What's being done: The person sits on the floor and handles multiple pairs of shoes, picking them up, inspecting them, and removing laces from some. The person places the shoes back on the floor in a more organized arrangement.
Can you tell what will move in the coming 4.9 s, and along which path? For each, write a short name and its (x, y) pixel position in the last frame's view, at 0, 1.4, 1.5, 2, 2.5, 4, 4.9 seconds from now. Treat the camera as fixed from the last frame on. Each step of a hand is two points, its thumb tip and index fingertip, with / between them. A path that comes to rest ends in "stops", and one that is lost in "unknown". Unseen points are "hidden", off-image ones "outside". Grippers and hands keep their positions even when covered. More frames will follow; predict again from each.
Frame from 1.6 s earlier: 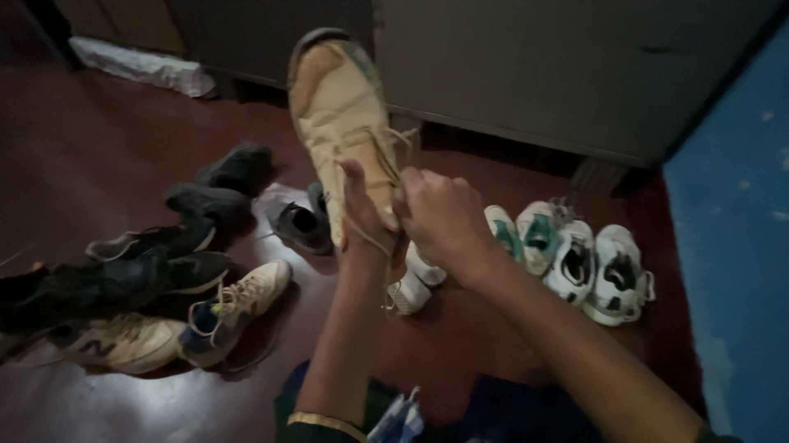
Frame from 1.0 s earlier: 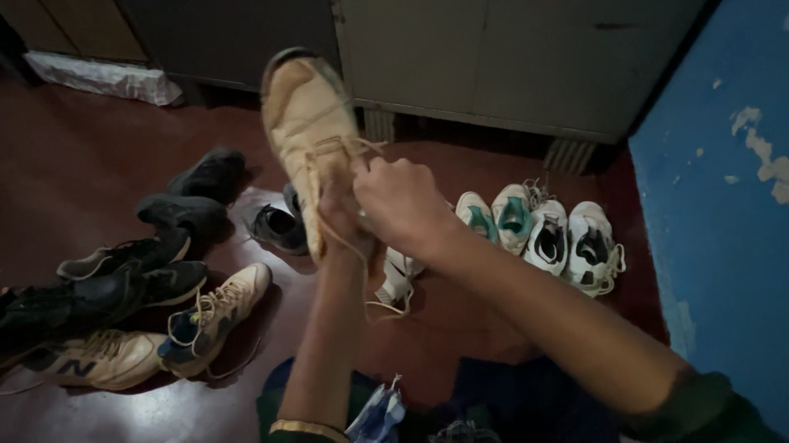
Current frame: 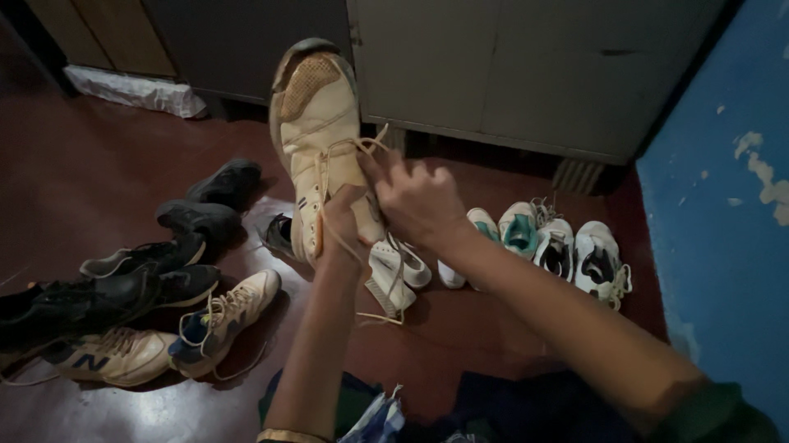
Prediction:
tan sneaker with orange lining: (323, 150) (322, 142) (324, 141) (337, 139) (318, 157) (305, 167) (313, 147)
tan shoelace: (349, 148) (352, 186) (353, 181) (347, 145) (415, 176) (314, 180) (337, 163)
left hand: (360, 184)/(365, 162) (339, 165)/(363, 158) (340, 166)/(366, 160) (362, 167)/(371, 142) (340, 183)/(348, 178) (312, 171)/(326, 160) (344, 163)/(362, 148)
right hand: (380, 189)/(366, 150) (389, 218)/(379, 197) (394, 183)/(382, 164) (363, 172)/(363, 160) (424, 149)/(419, 133) (312, 218)/(332, 223) (310, 211)/(363, 163)

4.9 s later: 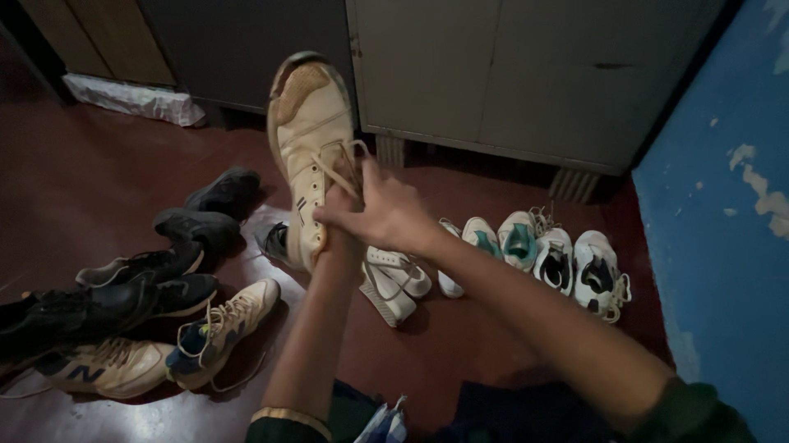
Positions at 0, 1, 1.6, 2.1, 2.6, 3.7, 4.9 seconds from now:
tan sneaker with orange lining: (316, 154) (315, 141) (324, 152) (339, 171) (340, 177) (347, 187) (371, 187)
tan shoelace: (339, 170) (342, 163) (351, 174) (361, 186) (359, 177) (370, 215) (402, 202)
left hand: (345, 170)/(363, 156) (341, 164)/(362, 154) (345, 172)/(366, 164) (359, 173)/(382, 171) (350, 170)/(369, 167) (381, 188)/(395, 183) (386, 184)/(392, 177)
right hand: (313, 216)/(365, 170) (357, 201)/(376, 189) (367, 211)/(390, 201) (385, 213)/(393, 214) (379, 192)/(376, 180) (372, 243)/(392, 259) (440, 177)/(447, 147)

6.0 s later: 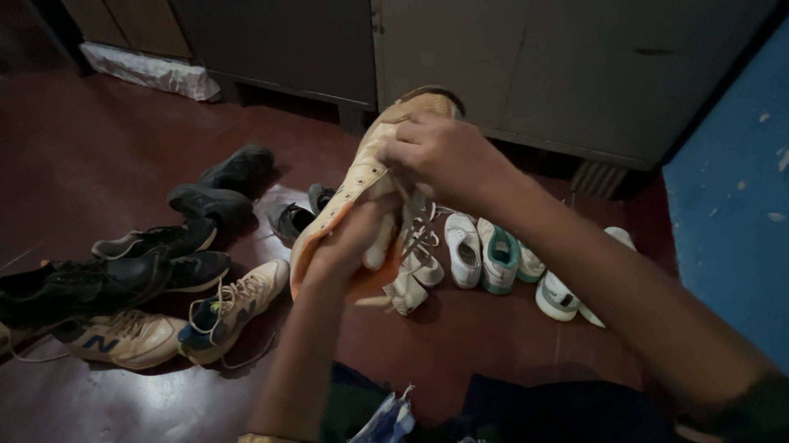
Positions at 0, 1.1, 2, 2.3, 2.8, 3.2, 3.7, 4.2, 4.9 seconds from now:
tan sneaker with orange lining: (364, 187) (335, 198) (348, 192) (347, 176) (337, 172) (344, 168) (303, 169) (274, 170) (338, 150)
tan shoelace: (404, 191) (357, 141) (372, 140) (363, 157) (344, 165) (384, 130) (474, 76) (420, 110) (359, 148)
left hand: (397, 192)/(409, 190) (342, 194)/(355, 201) (357, 200)/(364, 187) (360, 196)/(371, 188) (352, 195)/(367, 189) (350, 195)/(355, 184) (303, 184)/(312, 176) (273, 162)/(278, 158) (348, 163)/(365, 157)
right hand: (396, 176)/(387, 157) (389, 90)/(382, 76) (448, 69)/(453, 58) (369, 199)/(375, 190) (368, 187)/(377, 173) (410, 105)/(407, 136) (681, 4)/(659, 54) unknown

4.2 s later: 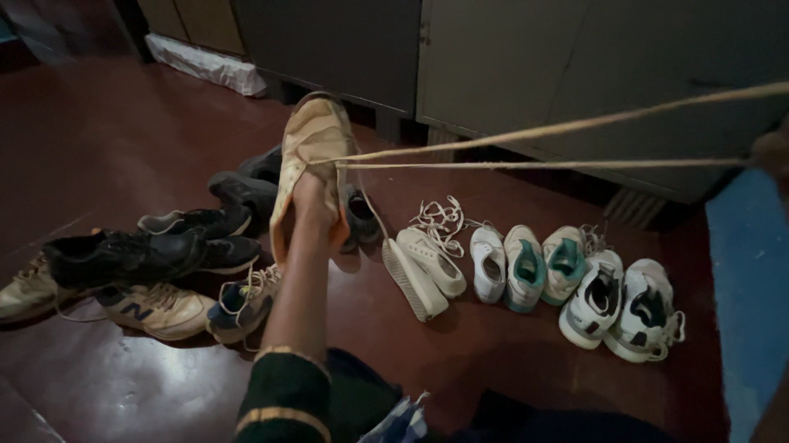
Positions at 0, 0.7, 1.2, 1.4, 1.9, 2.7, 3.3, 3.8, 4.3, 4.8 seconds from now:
tan sneaker with orange lining: (313, 170) (379, 156) (394, 174) (404, 162) (394, 166) (331, 172) (387, 155) (334, 174) (296, 174) (317, 159)
tan shoelace: (469, 125) (404, 157) (419, 199) (422, 183) (407, 177) (387, 253) (399, 167) (410, 209) (430, 195) (359, 178)
left hand: (313, 162)/(318, 159) (388, 170)/(404, 165) (399, 182)/(412, 180) (410, 186)/(426, 181) (405, 188)/(420, 185) (336, 169)/(348, 163) (393, 175)/(407, 173) (337, 177)/(346, 168) (316, 170)/(329, 166) (318, 162)/(333, 156)

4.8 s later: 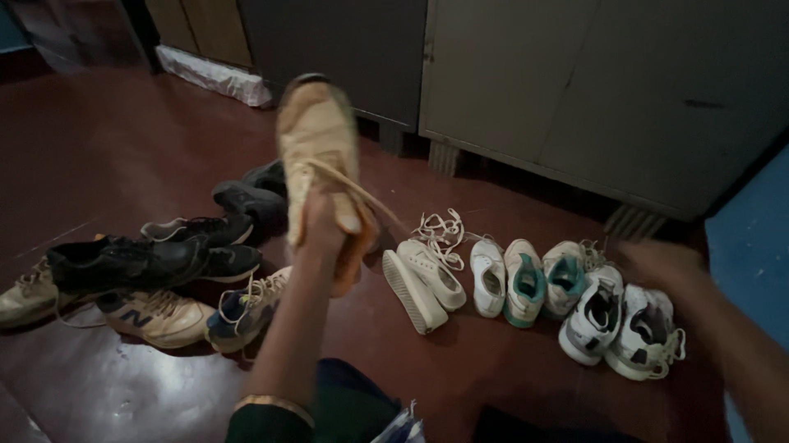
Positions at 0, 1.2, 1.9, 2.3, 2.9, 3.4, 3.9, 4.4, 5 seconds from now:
tan sneaker with orange lining: (323, 175) (398, 197) (432, 220) (410, 224) (407, 238) (427, 250) (378, 243) (373, 292) (376, 296)
tan shoelace: (364, 194) (407, 186) (457, 154) (434, 189) (446, 203) (527, 170) (513, 228) (485, 325) (470, 338)
left hand: (324, 178)/(339, 172) (413, 212)/(421, 209) (440, 233)/(440, 230) (417, 235)/(421, 228) (421, 253)/(433, 230) (428, 264)/(433, 253) (380, 225)/(386, 218) (358, 267)/(367, 271) (389, 272)/(377, 277)
right hand: (617, 273)/(616, 255) (422, 178)/(419, 165) (469, 125)/(469, 124) (464, 222)/(444, 208) (454, 236)/(452, 226) (519, 97)/(517, 94) (505, 169)/(507, 168) (508, 279)/(505, 275) (462, 349)/(463, 345)

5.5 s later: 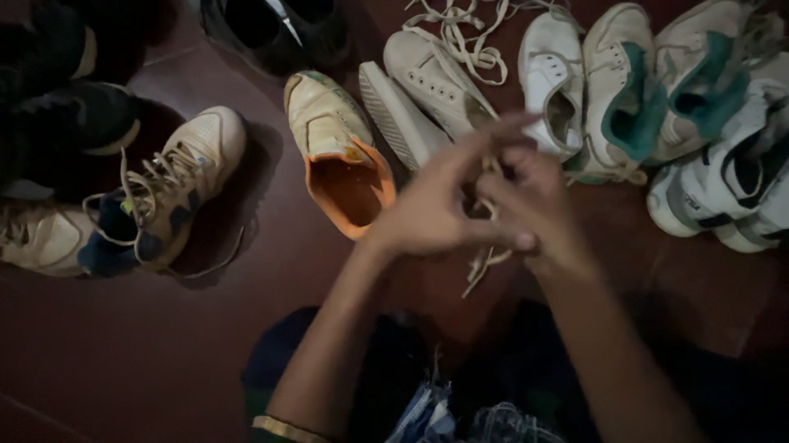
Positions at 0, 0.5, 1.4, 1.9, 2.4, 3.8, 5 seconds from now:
tan sneaker with orange lining: (338, 153) (338, 153) (338, 153) (338, 153) (330, 165) (365, 103) (320, 145)
tan shoelace: (487, 215) (384, 74) (293, 3) (303, 77) (301, 99) (359, 66) (292, 122)
cream platform sneaker: (399, 117) (399, 117) hidden hidden (400, 133) (419, 74) (342, 137)
cream platform sneaker: (438, 84) (438, 84) (438, 84) (438, 84) (444, 82) (477, 57) (367, 113)
left hand: (530, 243)/(531, 120) (331, 76)/(364, 103) (296, 49)/(324, 27) (304, 95)/(309, 88) (360, 137)/(320, 105) (406, 123)/(377, 78) (27, 193)/outside
right hand: (480, 180)/(473, 165) (443, 82)/(445, 51) (302, 73)/(310, 71) (288, 92)/(302, 56) (399, 146)/(418, 103) (431, 110)/(438, 49) (131, 269)/(124, 246)

